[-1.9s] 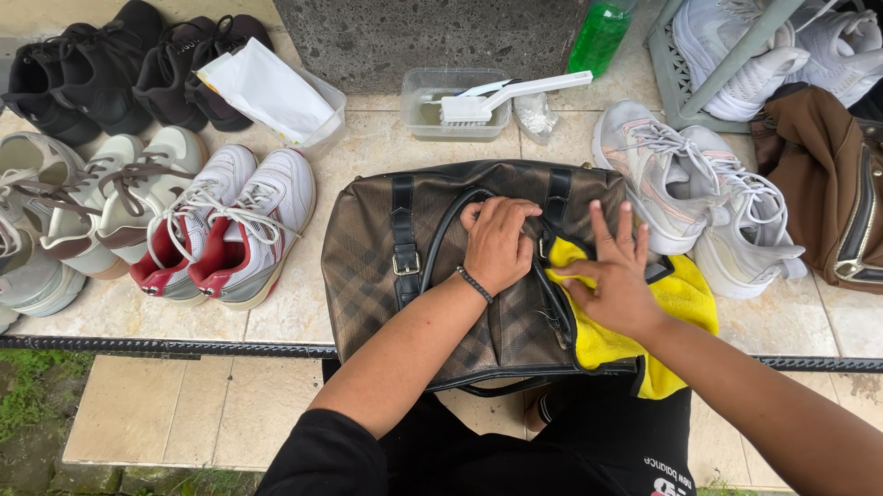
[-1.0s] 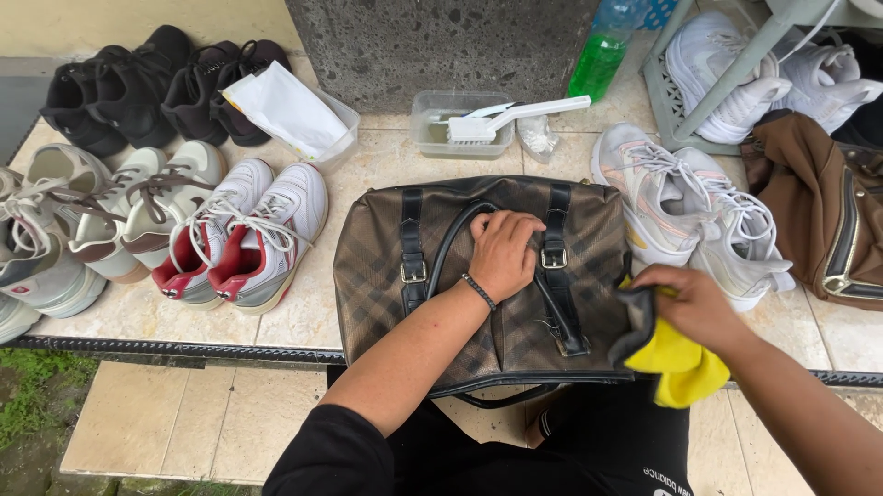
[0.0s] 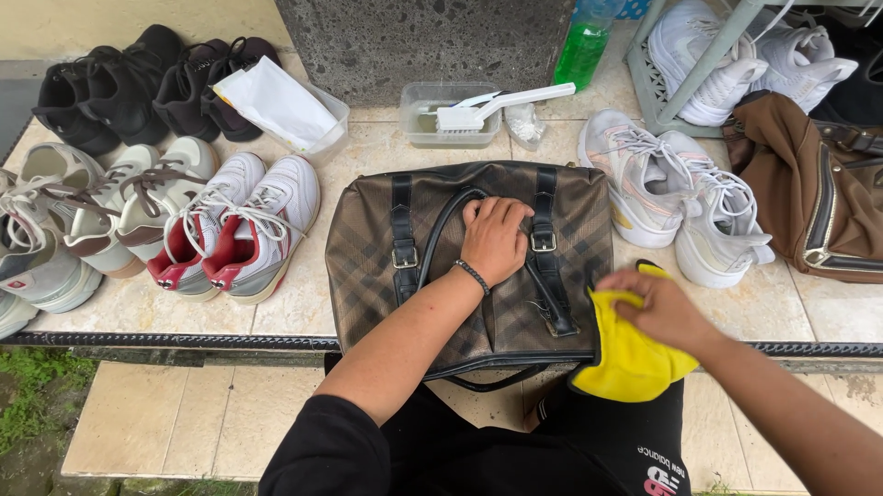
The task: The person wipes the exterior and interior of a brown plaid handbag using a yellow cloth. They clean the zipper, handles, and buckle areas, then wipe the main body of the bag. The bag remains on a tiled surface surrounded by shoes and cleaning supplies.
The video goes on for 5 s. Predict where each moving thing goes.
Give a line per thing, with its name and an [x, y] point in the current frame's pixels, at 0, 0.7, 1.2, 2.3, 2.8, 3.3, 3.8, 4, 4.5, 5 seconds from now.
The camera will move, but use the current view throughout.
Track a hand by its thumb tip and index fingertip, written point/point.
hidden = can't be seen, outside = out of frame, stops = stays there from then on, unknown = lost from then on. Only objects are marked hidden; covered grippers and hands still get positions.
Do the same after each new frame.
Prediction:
yellow and gray cloth: [632, 344] [618, 310] [586, 309] [645, 237] [581, 301] [519, 208] [588, 256] [588, 190] [549, 200] [446, 325]
brown plaid handbag: [470, 266] [470, 266] [470, 266] [472, 267] [477, 264] [478, 268] [482, 269] [484, 265] [491, 268] [497, 256]
left hand: [518, 230]/[529, 215] [514, 232]/[528, 215] [513, 235]/[525, 214] [482, 327]/[493, 292] [467, 233]/[477, 211] [448, 187]/[447, 170] [468, 173]/[450, 173] [475, 160]/[463, 165] [418, 187]/[412, 161] [406, 163]/[406, 165]
right hand: [616, 314]/[598, 291] [608, 243]/[593, 231] [577, 306]/[553, 278] [669, 184]/[668, 181] [549, 308]/[536, 305] [496, 244]/[478, 223] [608, 233]/[586, 232] [567, 225]/[563, 202] [573, 199]/[565, 185] [439, 295]/[420, 294]

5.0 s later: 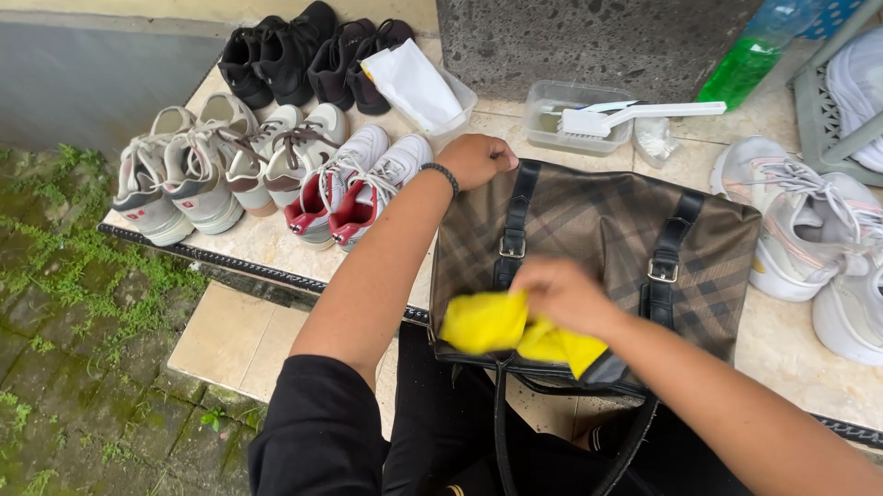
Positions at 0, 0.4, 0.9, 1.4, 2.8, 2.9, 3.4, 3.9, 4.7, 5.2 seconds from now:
yellow and gray cloth: [524, 331] [478, 269] [542, 270] [597, 250] [674, 288] [677, 288] [608, 262] stops
left hand: [515, 159]/[513, 162] [509, 157]/[508, 158] [479, 138]/[489, 143] [543, 226]/[553, 206] [495, 254]/[493, 263] [493, 257]/[493, 266] [487, 262]/[486, 270] [487, 266]/[488, 273] [492, 263]/[482, 275] [494, 262]/[480, 278]
right hand: [524, 299]/[505, 293] [472, 304]/[472, 292] [559, 259]/[541, 219] [637, 272]/[616, 259] [595, 243]/[589, 246] [586, 242]/[588, 241] [507, 236]/[498, 234] [516, 236]/[509, 237] [502, 239]/[496, 240] [505, 248]/[497, 250]

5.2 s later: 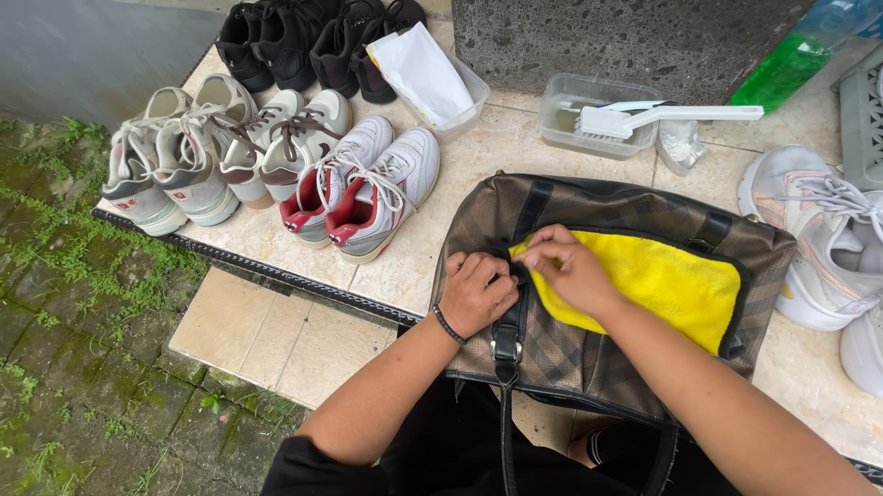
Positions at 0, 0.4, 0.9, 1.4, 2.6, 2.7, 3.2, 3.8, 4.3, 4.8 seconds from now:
yellow and gray cloth: [642, 285] [642, 290] [643, 291] [644, 294] [649, 288] [659, 294] [660, 299] [665, 300] [669, 293] [650, 298]
left hand: [516, 274]/[501, 290] [519, 275]/[501, 291] [516, 268]/[511, 262] [517, 271]/[528, 248] [515, 268]/[507, 285] [509, 260]/[507, 273] [497, 265]/[516, 234] [514, 281]/[527, 260] [520, 257]/[520, 255] [523, 252]/[518, 253]
right hand: [527, 258]/[518, 259] [549, 252]/[533, 256] [539, 271]/[536, 263] [536, 279]/[551, 277] [547, 270]/[529, 264] [569, 257]/[549, 250] [569, 252]/[568, 238] [573, 258]/[569, 255] [581, 238]/[572, 230] [549, 265]/[544, 254]

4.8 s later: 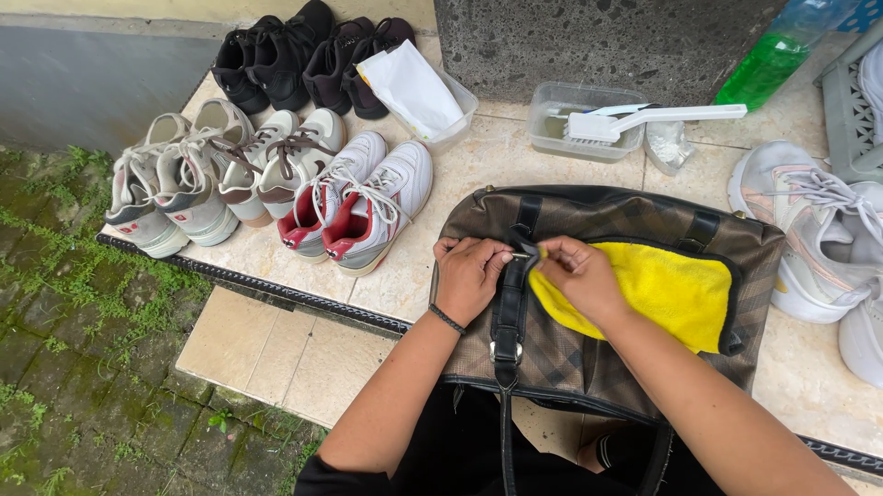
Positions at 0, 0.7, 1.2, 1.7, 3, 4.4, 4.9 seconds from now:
yellow and gray cloth: [637, 293] [637, 301] [637, 301] [638, 302] [638, 304] [661, 291] [642, 295]
left hand: [510, 253]/[506, 254] [504, 247]/[506, 251] [504, 252]/[508, 253] [507, 251]/[506, 253] [512, 255]/[499, 268] [529, 268]/[509, 263] [503, 254]/[493, 256]
right hand: [538, 265]/[533, 254] [531, 276]/[521, 260] [533, 292]/[519, 274] [535, 295]/[520, 278] [526, 307]/[514, 272] [591, 245]/[593, 238] [524, 299]/[529, 277]

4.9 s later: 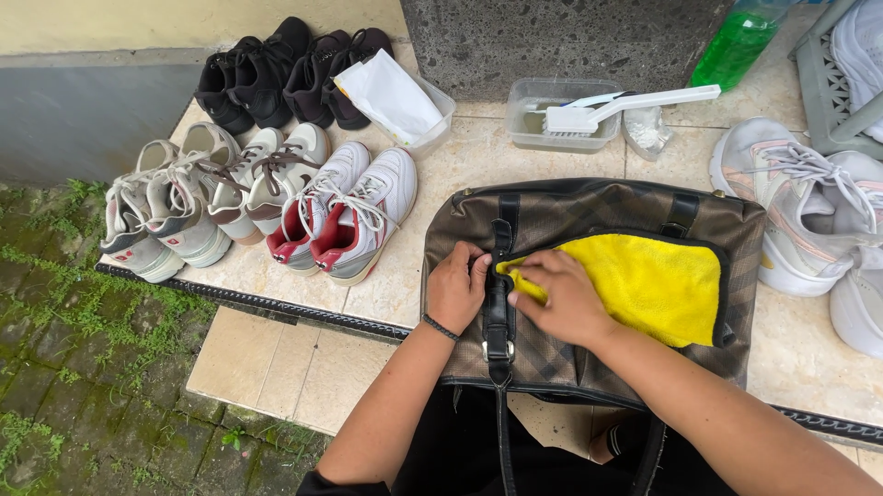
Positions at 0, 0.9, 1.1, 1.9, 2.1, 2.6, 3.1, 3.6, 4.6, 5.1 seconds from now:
yellow and gray cloth: [628, 287] [633, 286] [621, 282] [650, 282] [634, 282] [619, 282] [627, 283] [613, 284] stops
left hand: [488, 256]/[478, 258] [489, 256]/[481, 265] [492, 258]/[483, 266] [482, 259]/[477, 269] [483, 259]/[479, 269] [490, 259]/[480, 269] [488, 258]/[479, 271] [499, 264]/[484, 271] [463, 255]/[478, 252] [456, 255]/[475, 252]
right hand: [512, 299]/[516, 277] [529, 266]/[532, 260] [506, 312]/[505, 277] [590, 236]/[598, 219] [536, 263]/[544, 247] [511, 283]/[506, 275] [530, 282]/[536, 274] [500, 305]/[505, 289] [517, 305]/[514, 297] [515, 308]/[520, 304]

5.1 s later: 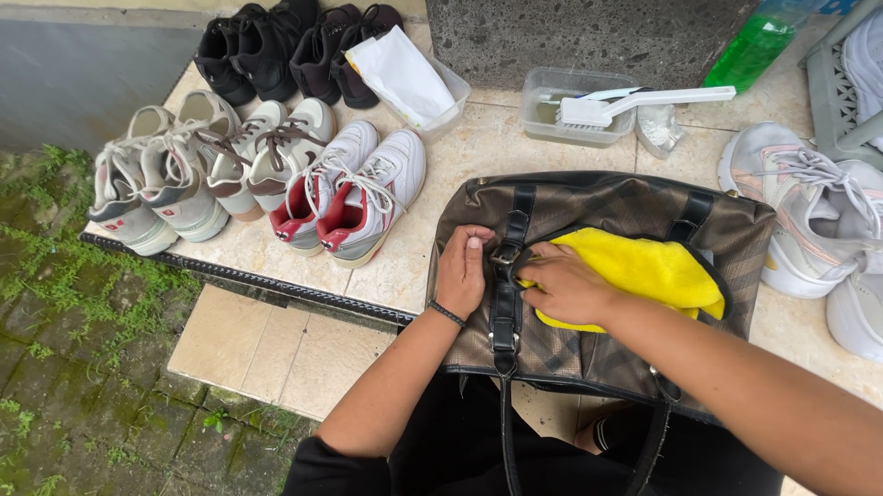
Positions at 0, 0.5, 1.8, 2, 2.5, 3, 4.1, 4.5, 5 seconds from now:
yellow and gray cloth: [624, 278] [624, 281] [638, 246] [615, 284] [613, 277] [495, 282] [417, 285] [453, 294] [482, 327]
left hand: [470, 236]/[488, 235] [467, 238]/[486, 236] [514, 258]/[498, 240] [507, 258]/[497, 240] [488, 242]/[489, 240] [445, 239]/[432, 213] [500, 246]/[513, 221] [512, 247]/[527, 221] [584, 361]/[579, 356]
right hand: [523, 294]/[527, 291] [529, 260]/[523, 258] [649, 198]/[649, 208] [549, 271]/[552, 265] [553, 234]/[572, 239] [579, 219]/[571, 205] [572, 233]/[568, 231] [587, 220]/[582, 214] [593, 224]/[585, 218]

